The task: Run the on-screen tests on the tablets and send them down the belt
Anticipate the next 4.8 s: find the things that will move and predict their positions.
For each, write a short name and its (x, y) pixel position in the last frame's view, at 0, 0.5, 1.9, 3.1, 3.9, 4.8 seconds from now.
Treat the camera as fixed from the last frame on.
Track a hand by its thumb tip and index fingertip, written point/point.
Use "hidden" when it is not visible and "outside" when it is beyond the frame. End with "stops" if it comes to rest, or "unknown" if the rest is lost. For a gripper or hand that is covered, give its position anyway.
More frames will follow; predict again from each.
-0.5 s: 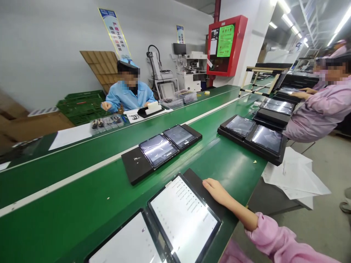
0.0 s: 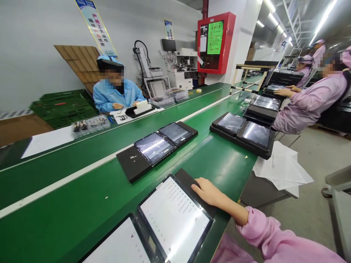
right hand: (191, 184)/(192, 188) (192, 196)/(185, 184) (184, 217)/(175, 212) (176, 233)/(170, 221) (167, 180)/(163, 181) (169, 179)/(170, 187)

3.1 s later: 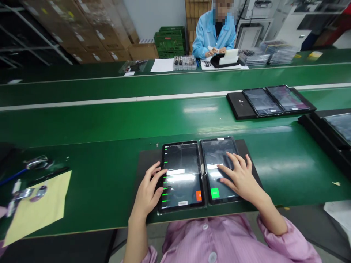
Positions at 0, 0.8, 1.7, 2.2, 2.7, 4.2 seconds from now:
left hand: (162, 187)/(166, 172) (190, 158)/(190, 144) (183, 156)/(184, 157) (179, 149)/(182, 141) (191, 141)/(187, 145) (184, 144)/(187, 140)
right hand: (221, 176)/(218, 166) (232, 138)/(224, 136) (235, 138)/(227, 144) (231, 138)/(222, 143) (219, 130)/(218, 137) (221, 149)/(219, 140)

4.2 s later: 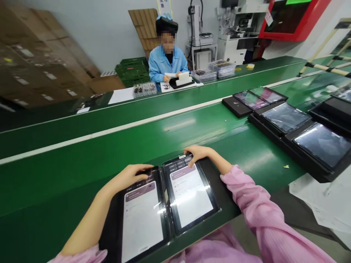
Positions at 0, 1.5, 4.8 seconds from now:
left hand: (146, 174)/(153, 167) (155, 199)/(156, 169) (120, 169)/(131, 179)
right hand: (188, 166)/(185, 157) (205, 170)/(201, 175) unknown

